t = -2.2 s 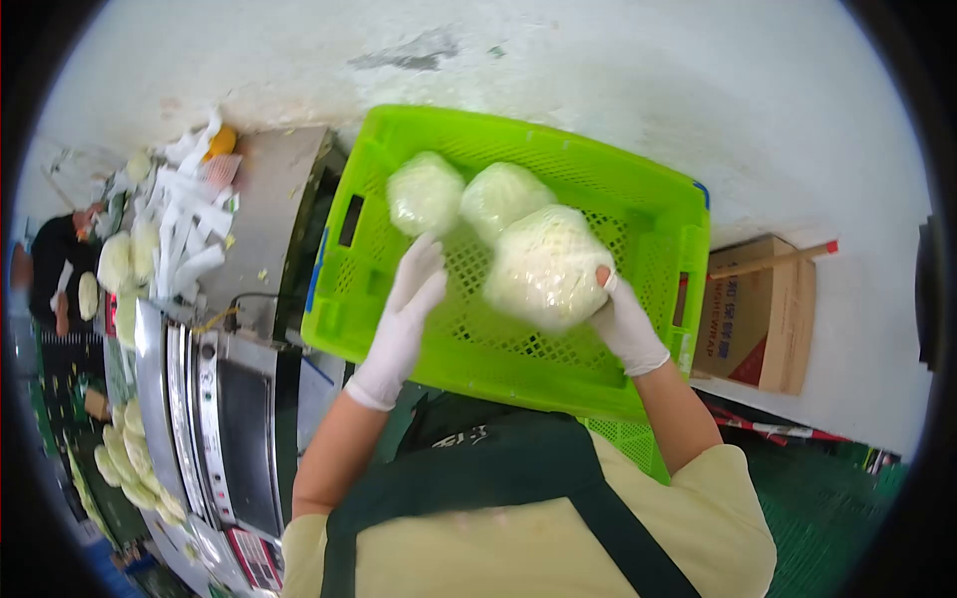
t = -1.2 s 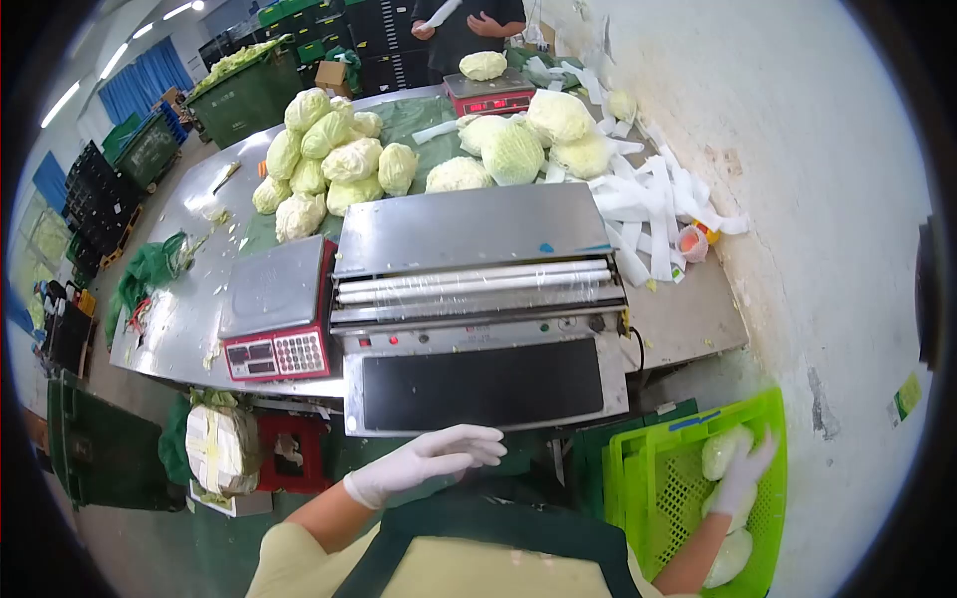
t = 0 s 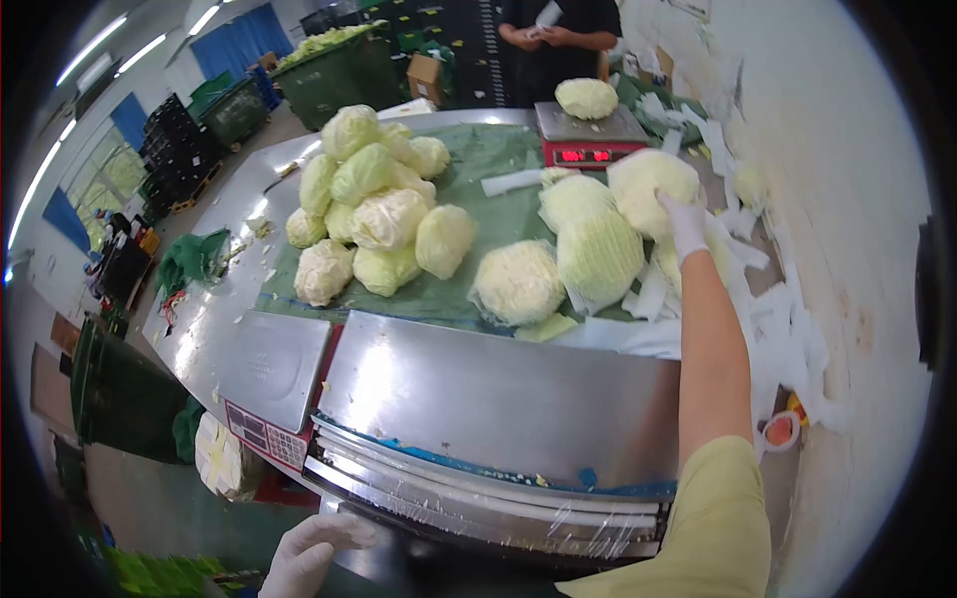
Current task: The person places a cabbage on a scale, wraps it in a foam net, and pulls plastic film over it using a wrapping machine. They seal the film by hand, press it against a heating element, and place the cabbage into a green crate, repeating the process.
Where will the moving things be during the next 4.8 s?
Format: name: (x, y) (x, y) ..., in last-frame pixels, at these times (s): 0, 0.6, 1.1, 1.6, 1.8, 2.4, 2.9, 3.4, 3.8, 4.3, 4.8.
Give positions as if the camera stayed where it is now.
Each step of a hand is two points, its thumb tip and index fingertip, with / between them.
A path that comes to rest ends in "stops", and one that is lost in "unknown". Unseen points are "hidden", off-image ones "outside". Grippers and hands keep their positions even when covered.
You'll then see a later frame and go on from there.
large pale cabbage in foam net: (653, 191) (656, 223) (487, 426) (480, 427) (480, 427) (480, 427) (482, 426) (481, 445) (455, 539) outside outside
sheet of clear plastic film: hidden hidden hidden (451, 527) (463, 514) outside (485, 428) (480, 449) (450, 546) outside outside
left hand: (331, 547)/(351, 517) (356, 483)/(382, 465) (438, 431)/(430, 363) (352, 476)/(331, 444) (377, 479)/(348, 464) (161, 584)/(173, 581) (434, 367)/(460, 343) (427, 492)/(440, 368) (381, 585)/(387, 471) outside outside
right hand: (656, 192)/(695, 182) (707, 220)/(681, 218) (534, 418)/(539, 404) (598, 543)/(650, 519) (585, 530)/(616, 504) unknown

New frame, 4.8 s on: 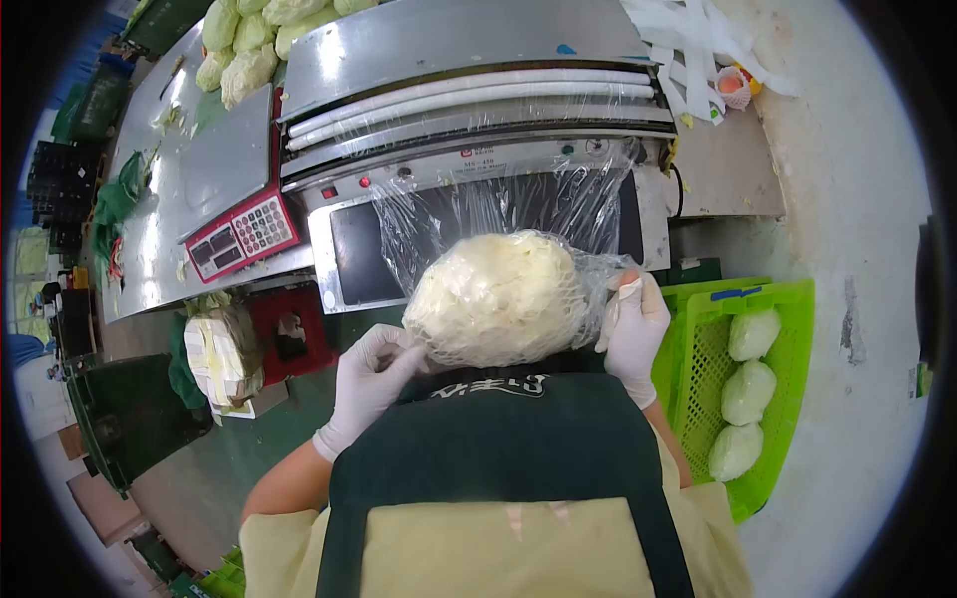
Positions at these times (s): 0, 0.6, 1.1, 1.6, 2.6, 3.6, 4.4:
large pale cabbage in foam net: (496, 299) (509, 322) (481, 405) (543, 423) (729, 425) (698, 352) hidden
sheet of clear plastic film: (504, 262) (487, 282) (488, 356) (559, 387) (735, 429) (700, 353) hidden
left hand: (419, 353)/(413, 347) (427, 308)/(433, 308) (440, 348)/(452, 341) (532, 339)/(535, 361) (743, 426)/(759, 360) (566, 342)/(576, 287) (410, 65)/(412, 68)
right hand: (634, 276)/(613, 289) (540, 288)/(522, 289) (478, 357)/(458, 357) (711, 393)/(680, 356) (733, 474)/(729, 423) (683, 381)/(704, 357) outside

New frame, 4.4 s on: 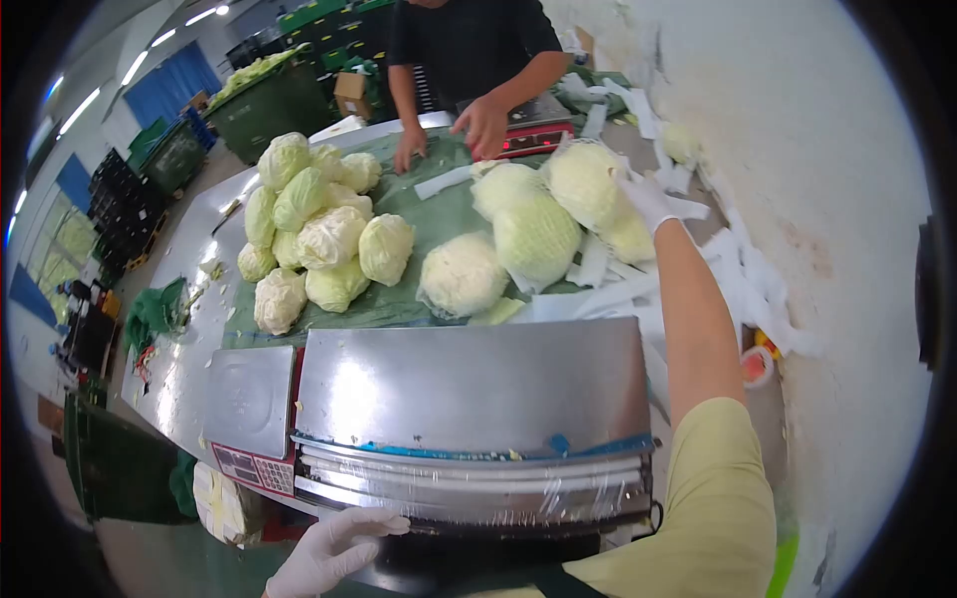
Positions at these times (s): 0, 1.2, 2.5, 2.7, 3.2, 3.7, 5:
pale green cabbage in foam net: (588, 184) (519, 292) (449, 425) (463, 444) (460, 453) (462, 412) (430, 422)
left hand: (382, 553)/(392, 517) (372, 342)/(401, 318) (434, 485)/(386, 415) (447, 513)/(394, 453) (401, 477)/(382, 413) (388, 347)/(400, 337) (364, 457)/(351, 392)
right hand: (609, 177)/(635, 175) (577, 266)/(554, 246) (506, 464)/(496, 351) (534, 470)/(519, 346) (524, 473)/(504, 352) (519, 459)/(498, 348) (469, 398)/(487, 341)

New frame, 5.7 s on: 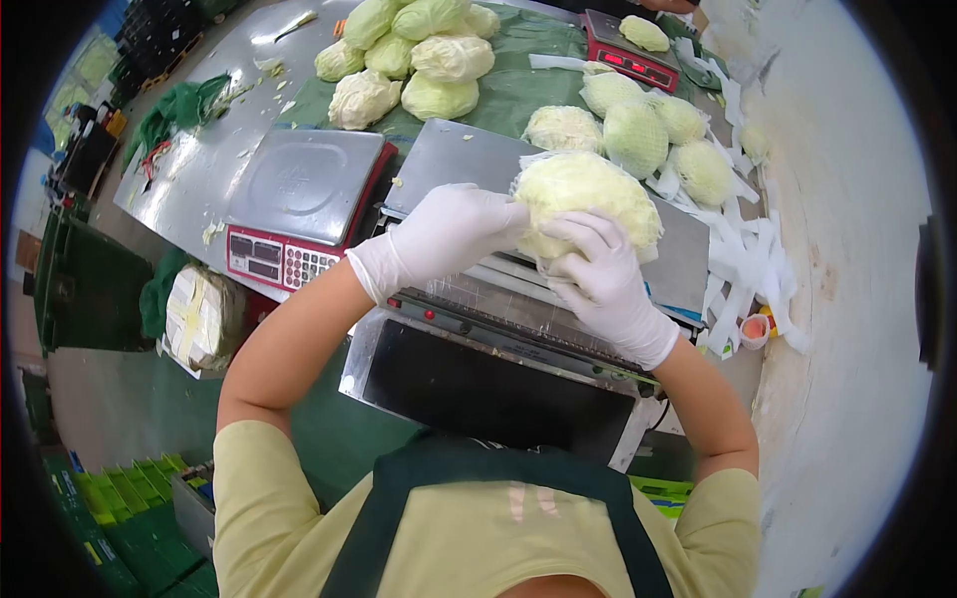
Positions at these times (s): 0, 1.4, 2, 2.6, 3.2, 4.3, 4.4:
left hand: (507, 238)/(509, 229) (560, 214)/(564, 197) (545, 282)/(587, 236) (566, 235)/(563, 221) (565, 240)/(575, 229) (548, 239)/(573, 233) (527, 227)/(546, 223)
right hand: (555, 289)/(559, 271) (572, 270)/(588, 215) (595, 288)/(601, 272) (607, 235)/(620, 226) (605, 247)/(611, 233) (677, 241)/(680, 233) (704, 271)/(709, 260)

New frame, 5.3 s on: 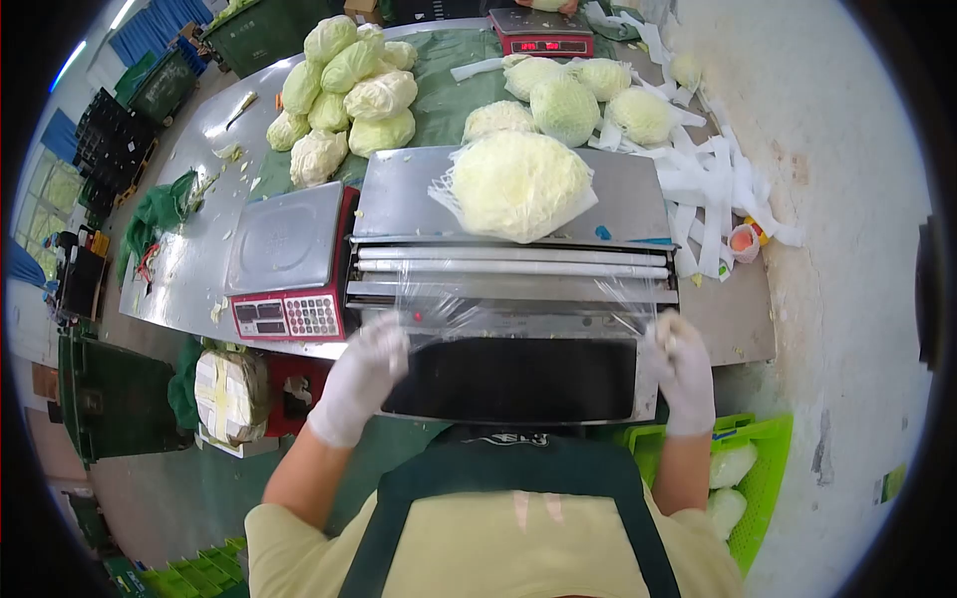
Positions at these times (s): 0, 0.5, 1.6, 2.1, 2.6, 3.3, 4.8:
pale green cabbage in foam net: (520, 185) (520, 185) (532, 184) (536, 397) (527, 457) (525, 454) (531, 562)
sheet of clear plastic film: (523, 303) (510, 90) (530, 183) (534, 360) (537, 436) (515, 437) (521, 557)
left hand: (400, 339)/(402, 324) (429, 32)/(435, 16) (484, 252)/(464, 137) (462, 364)/(483, 401) (445, 469)/(447, 481) (480, 425)/(492, 425) (536, 532)/(561, 507)
right hand: (664, 336)/(663, 338) (602, 52)/(585, 38) (592, 231)/(598, 151) (603, 424)/(604, 406) (632, 441)/(614, 455) (555, 419)/(532, 423) (571, 561)/(564, 519)

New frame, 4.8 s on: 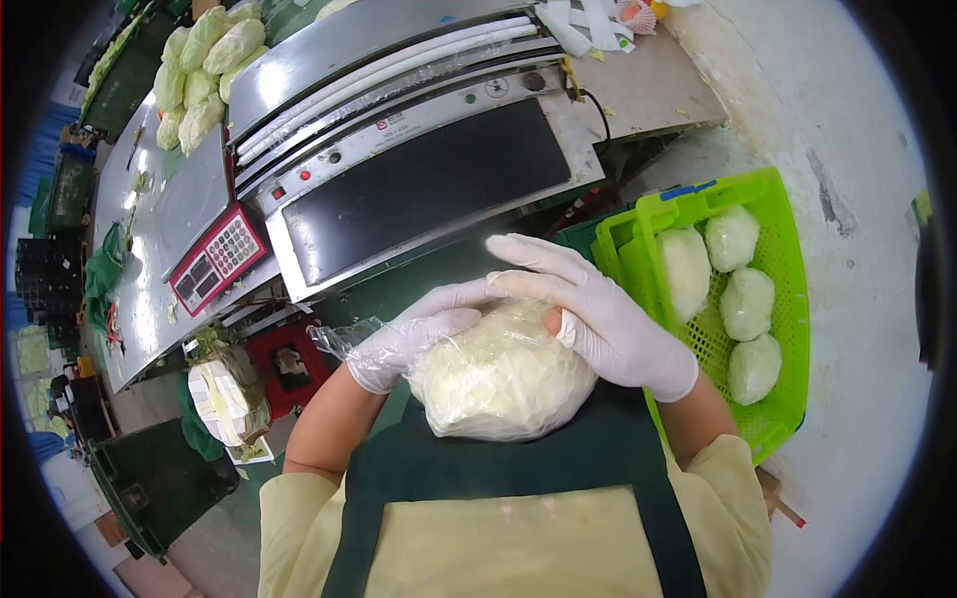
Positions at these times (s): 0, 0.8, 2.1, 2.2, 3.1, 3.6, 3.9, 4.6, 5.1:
pale green cabbage in foam net: (504, 374) (670, 347) (740, 361) (732, 365) (708, 344) hidden hidden hidden hidden
oval cabbage in foam net: hidden hidden hidden hidden outside outside outside outside (357, 16)
sheet of clear plastic film: (481, 366) (661, 327) (740, 361) (732, 365) (708, 344) hidden hidden hidden hidden
left hand: (484, 320)/(521, 291) (541, 222)/(553, 198) (784, 305)/(782, 271) (772, 298)/(767, 258) (417, 262)/(448, 239) (300, 126)/(322, 107) (286, 76)/(297, 89) outside (323, 23)/(309, 26)
right hand: (542, 333)/(502, 274) (722, 347)/(677, 302) (768, 385)/(742, 357) (757, 383)/(736, 364) (695, 327)/(708, 332) outside outside outside outside

